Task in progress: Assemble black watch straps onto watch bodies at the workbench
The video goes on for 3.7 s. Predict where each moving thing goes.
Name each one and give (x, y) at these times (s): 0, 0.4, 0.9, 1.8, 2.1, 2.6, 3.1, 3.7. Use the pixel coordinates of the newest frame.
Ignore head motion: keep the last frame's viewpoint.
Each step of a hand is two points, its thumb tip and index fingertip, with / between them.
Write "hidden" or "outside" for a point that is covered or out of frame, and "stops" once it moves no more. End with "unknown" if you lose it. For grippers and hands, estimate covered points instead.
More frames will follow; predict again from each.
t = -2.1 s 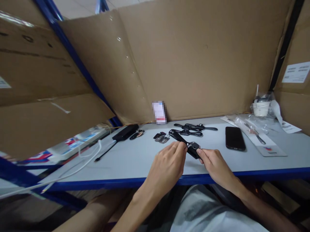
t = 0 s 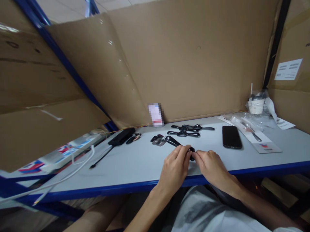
left hand: (189, 151)/(191, 148) (189, 152)/(189, 148) (188, 154)/(195, 151) (184, 153)/(194, 152) (191, 152)/(189, 149) (181, 154)/(192, 151) (191, 147)/(191, 154) (189, 148)/(190, 155)
right hand: (193, 153)/(194, 162) (194, 152)/(194, 163) (195, 152)/(195, 163) (194, 153)/(196, 166) (195, 154)/(196, 166) (194, 152)/(197, 166) (196, 146)/(199, 162) (195, 147)/(199, 163)

